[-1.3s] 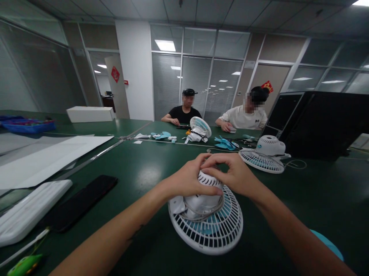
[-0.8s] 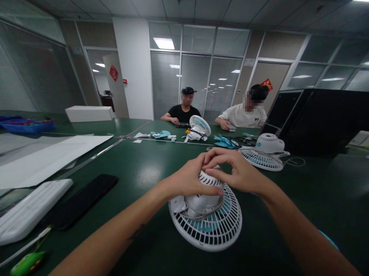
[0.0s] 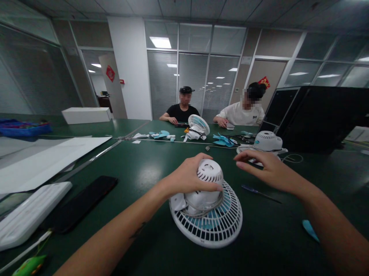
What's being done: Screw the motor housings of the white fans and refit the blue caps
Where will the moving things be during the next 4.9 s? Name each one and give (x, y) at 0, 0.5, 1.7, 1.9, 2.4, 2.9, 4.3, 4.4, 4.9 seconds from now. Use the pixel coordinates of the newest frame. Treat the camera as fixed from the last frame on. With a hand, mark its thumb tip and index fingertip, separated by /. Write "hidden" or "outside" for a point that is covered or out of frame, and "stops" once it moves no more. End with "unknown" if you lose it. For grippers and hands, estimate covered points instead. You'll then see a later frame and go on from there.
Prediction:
purple-handled screwdriver: (257, 192) (247, 186) (220, 143) (219, 144) (221, 143) (223, 146) (225, 143) (218, 142) (221, 140)
right hand: (236, 165)/(234, 164) (250, 185)/(248, 189) (218, 141)/(218, 131) (218, 142)/(217, 131) (220, 141)/(219, 130) (212, 149)/(221, 139) (214, 144)/(215, 136) (205, 146)/(209, 129) (216, 134)/(213, 123)

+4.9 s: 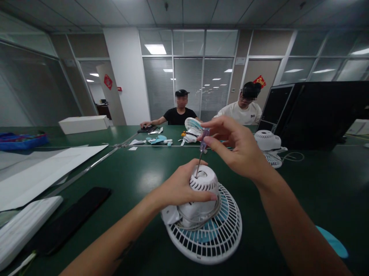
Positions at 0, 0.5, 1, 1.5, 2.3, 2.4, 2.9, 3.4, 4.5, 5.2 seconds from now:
purple-handled screwdriver: (202, 149) (203, 150) (199, 150) (199, 151) (201, 151) (202, 151) (204, 152) (200, 152) hidden (214, 149)
left hand: (217, 199)/(209, 169) (207, 169)/(218, 166) (209, 169)/(222, 167) (207, 169)/(219, 169) (207, 170)/(219, 170) (208, 170)/(220, 171) (208, 169)/(220, 169) (208, 170)/(220, 168) (206, 176)/(217, 167) (196, 176)/(213, 172)
right hand: (204, 139)/(200, 128) (200, 139)/(189, 126) (196, 143)/(183, 130) (194, 144)/(192, 131) (199, 141)/(191, 130) (196, 143)/(194, 126) (195, 145)/(195, 126) (194, 146)/(192, 132) (192, 148)/(197, 140) (200, 141)/(206, 136)

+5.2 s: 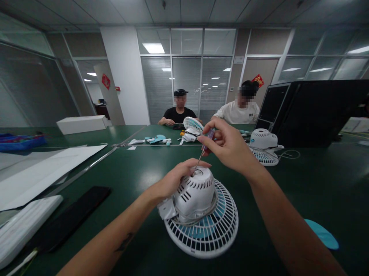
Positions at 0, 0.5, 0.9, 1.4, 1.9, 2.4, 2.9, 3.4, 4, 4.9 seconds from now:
purple-handled screwdriver: (205, 145) (239, 143) (249, 204) (242, 198) stops
round blue cap: (322, 234) (322, 234) (322, 234) (322, 234) (272, 215) (170, 176) (183, 172) (190, 170) (190, 172) (185, 179)
left hand: (193, 173)/(210, 169) (195, 175)/(210, 168) (194, 173)/(210, 168) (194, 173)/(210, 168) (194, 173)/(210, 167) (189, 149)/(206, 151) (201, 163)/(203, 150) (202, 168)/(202, 154) (198, 172)/(204, 152) (200, 170)/(210, 164)
right hand: (197, 139)/(203, 135) (231, 117)/(240, 117) (231, 184)/(232, 183) (285, 206)/(283, 192) unknown

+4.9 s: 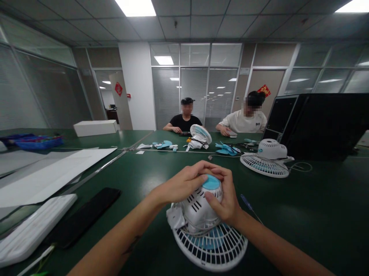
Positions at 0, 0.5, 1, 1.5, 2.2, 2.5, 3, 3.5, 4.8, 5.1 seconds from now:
round blue cap: (210, 182) (216, 176) (215, 176) (214, 177) (214, 176) (212, 176) (215, 177) (217, 177) (216, 178) (212, 177)
left hand: (211, 177)/(221, 172) (210, 177)/(214, 166) (214, 182)/(213, 163) (210, 183)/(214, 166) (213, 176)/(207, 157) (209, 177)/(206, 156) (208, 176)/(217, 168) (209, 173)/(210, 175) (216, 180)/(217, 174) (214, 180)/(215, 169)
right hand: (205, 191)/(212, 171) (201, 187)/(212, 164) (202, 188)/(213, 163) (201, 188)/(212, 163) (200, 188)/(211, 163) stops

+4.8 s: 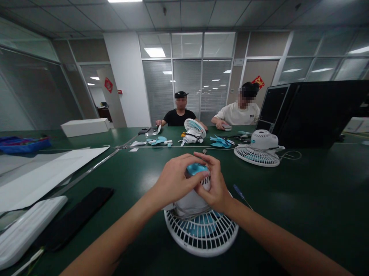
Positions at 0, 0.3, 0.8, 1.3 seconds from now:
white fan with blue blades: (201, 212) (200, 213) (202, 244) (315, 202)
round blue cap: (197, 169) (196, 168) (208, 189) (353, 157)
left hand: (207, 172)/(207, 167) (205, 172)/(206, 162) (181, 146)/(184, 164) (188, 181)/(187, 183)
right hand: (193, 182)/(200, 156) (190, 183)/(199, 156) (201, 226)/(202, 181) (331, 169)/(335, 157)

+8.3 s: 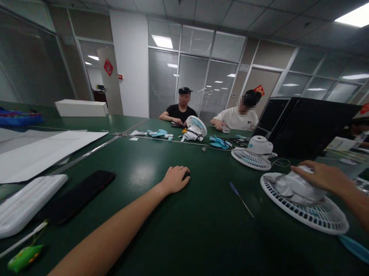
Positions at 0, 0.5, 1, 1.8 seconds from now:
white fan with blue blades: (303, 199) (298, 171) (289, 176) hidden
right hand: (291, 168)/(300, 169) (327, 171)/(321, 161) (314, 181)/(306, 172) unknown

